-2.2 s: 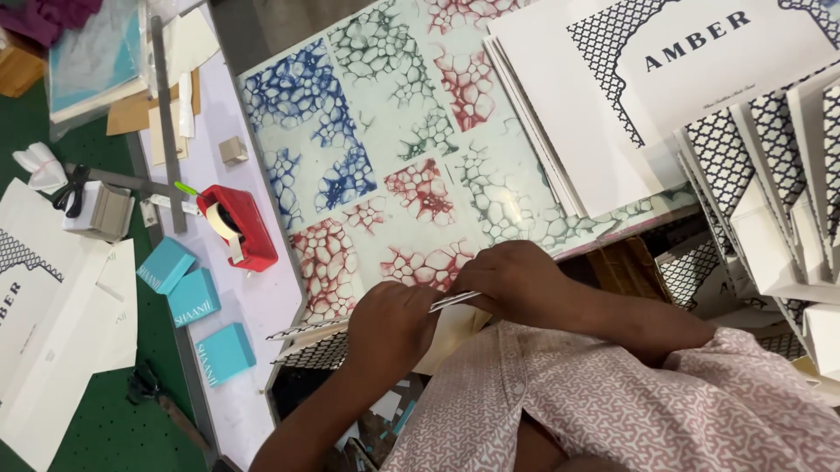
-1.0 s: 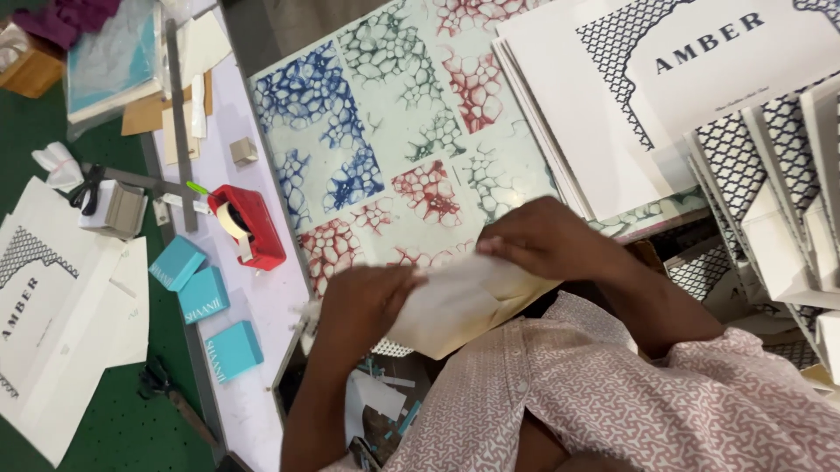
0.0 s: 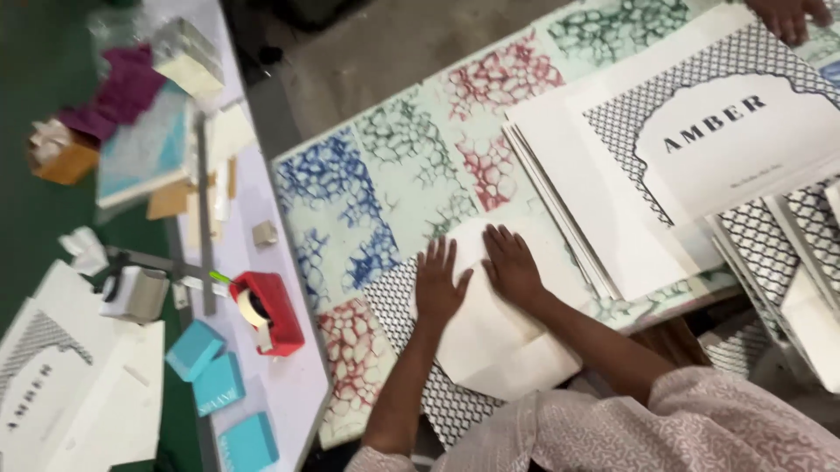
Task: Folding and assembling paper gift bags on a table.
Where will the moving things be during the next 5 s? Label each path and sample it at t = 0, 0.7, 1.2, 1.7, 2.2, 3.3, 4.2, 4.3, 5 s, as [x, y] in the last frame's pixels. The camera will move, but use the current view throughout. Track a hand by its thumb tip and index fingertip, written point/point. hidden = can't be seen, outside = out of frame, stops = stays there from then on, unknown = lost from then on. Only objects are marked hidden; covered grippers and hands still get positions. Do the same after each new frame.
white AMBER paper bag with black lattice print: [475, 321] [481, 359] [484, 345] [480, 335] [450, 289] [451, 305] [452, 313] [454, 319] [444, 328]
left hand: [471, 269]/[451, 239] [476, 292]/[457, 264] [486, 291]/[459, 262] [482, 297]/[450, 272] [387, 275]/[386, 283] [442, 252]/[404, 227] [446, 259]/[423, 235] [445, 260]/[428, 237] [449, 267]/[420, 248]
right hand: [482, 262]/[483, 231] [475, 282]/[462, 251] [507, 273]/[501, 246] [514, 281]/[522, 247] [483, 342]/[472, 300] [475, 325]/[479, 284] [526, 286]/[514, 255] [511, 278]/[507, 246] [415, 235]/[407, 231]

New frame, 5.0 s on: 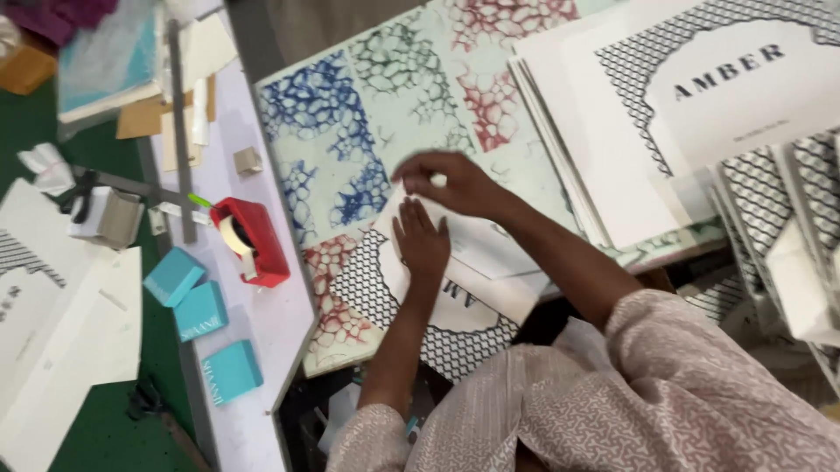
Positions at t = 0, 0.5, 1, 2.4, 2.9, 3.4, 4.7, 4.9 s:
white AMBER paper bag with black lattice print: [440, 282] [434, 280] [441, 283] [478, 216] hidden hidden hidden hidden
white AMBER paper bag with black lattice print: [719, 92] [719, 92] [719, 92] [719, 92] [719, 92] [719, 92] [550, 185] [531, 191]
left hand: [444, 218]/[414, 197] [433, 217]/[413, 200] [431, 222]/[383, 220] [481, 262]/[438, 231] [500, 273]/[499, 253] [506, 275]/[506, 260] [482, 266]/[470, 254] [470, 289]/[434, 270]
right hand: [414, 184]/[404, 179] [410, 189]/[408, 188] [490, 293]/[478, 259] [582, 233]/[574, 197] unknown

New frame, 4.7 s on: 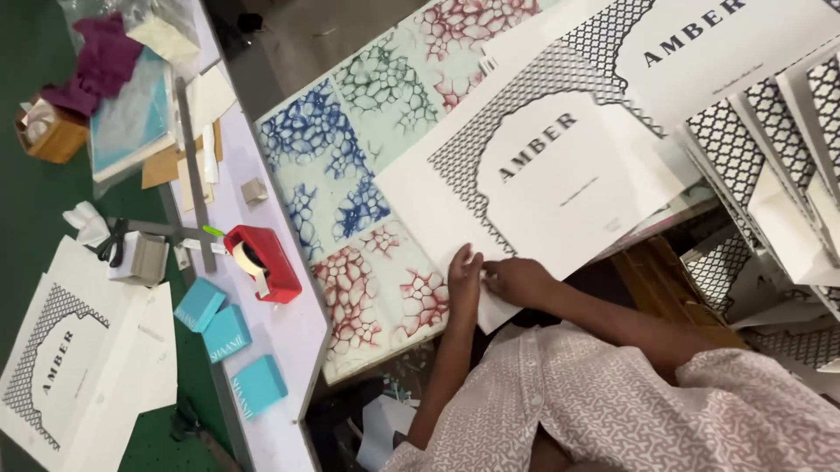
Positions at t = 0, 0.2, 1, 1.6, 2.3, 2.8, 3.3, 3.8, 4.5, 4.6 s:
white AMBER paper bag with black lattice print: [538, 170] [519, 179] [487, 250] [449, 249] [497, 216] [484, 219] [487, 246] [461, 229] [348, 305] [354, 279]
left hand: [480, 255]/[469, 245] [471, 278]/[436, 264] [412, 357]/[404, 347] [398, 298]/[375, 282] [369, 207]/[339, 178] [369, 241]/[341, 217] [381, 231]/[384, 236] [446, 312]/[427, 297] [456, 350]/[409, 320] [431, 324]/[402, 320]
right hand: [488, 286]/[487, 271] [497, 284]/[498, 247] [611, 255]/[610, 244] [545, 232]/[547, 213] [635, 209]/[640, 221] [613, 196]/[629, 208] [593, 208]/[624, 175] [477, 247]/[516, 228] [563, 379]/[530, 317] [539, 324]/[534, 266]

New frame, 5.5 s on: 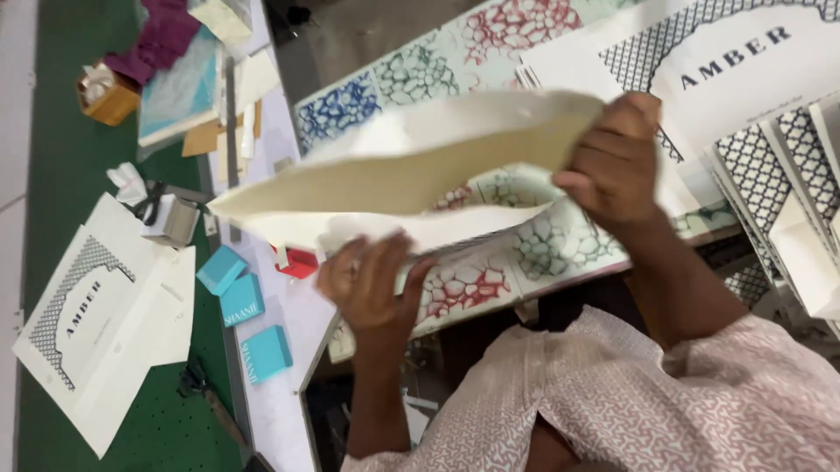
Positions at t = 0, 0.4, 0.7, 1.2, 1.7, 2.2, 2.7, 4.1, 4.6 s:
white AMBER paper bag with black lattice print: [420, 177] [456, 169] [443, 182] [415, 158] [445, 210] [494, 227] [458, 214] [442, 178] [457, 211]
left hand: [431, 258]/[414, 244] [458, 277]/[432, 255] [493, 299]/[448, 259] [449, 255]/[433, 240] [482, 308]/[482, 307] [370, 283]/[361, 279] [422, 330]/[407, 315] [383, 343]/[353, 327] [401, 278]/[362, 274]
right hand: [540, 179]/[562, 161] [498, 246]/[520, 236] [572, 282]/[556, 264] [476, 254]/[479, 205] [510, 266]/[482, 264] [633, 222]/[625, 220] [580, 215]/[555, 207] [581, 196]/[566, 163] [557, 279]/[561, 214]

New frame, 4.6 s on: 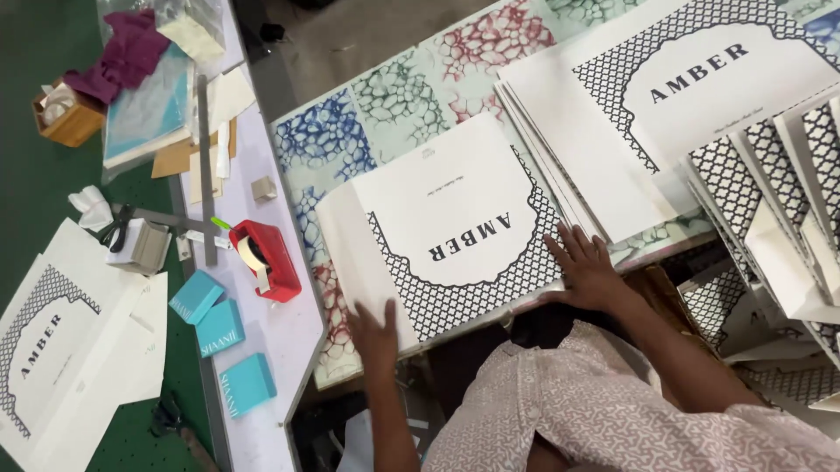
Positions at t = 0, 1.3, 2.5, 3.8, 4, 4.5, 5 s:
left hand: [392, 304]/[354, 302] [384, 286]/[342, 290] [378, 313]/[383, 301] [440, 257]/[418, 228] [410, 211]/[381, 195] [420, 211]/[382, 199] [429, 212]/[393, 205]
right hand: [545, 297]/[544, 234] [492, 225]/[496, 183] [535, 229]/[543, 217] [485, 258]/[486, 222] [491, 268]/[487, 230] [454, 175]/[467, 138] [507, 237]/[508, 206]

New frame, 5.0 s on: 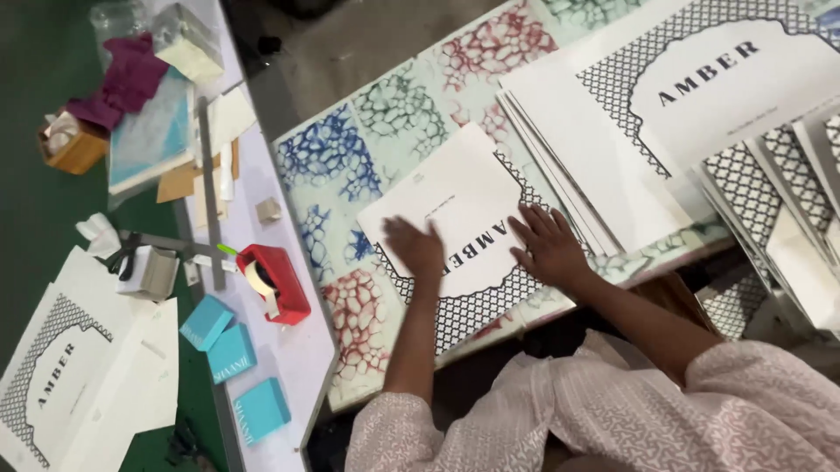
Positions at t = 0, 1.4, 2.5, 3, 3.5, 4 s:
white AMBER paper bag with black lattice print: [459, 236] [429, 261] [433, 286] [437, 253] [439, 290] [435, 302]
left hand: [432, 223]/[395, 218] [401, 256]/[357, 229] [454, 301]/[411, 242] [512, 299]/[476, 269] [409, 271]/[408, 258] [424, 273]/[413, 260]
right hand: [514, 249]/[513, 217] [480, 346]/[493, 364] [459, 289]/[454, 261] [448, 282]/[431, 241] [447, 331]/[417, 303] [530, 328]/[527, 318]

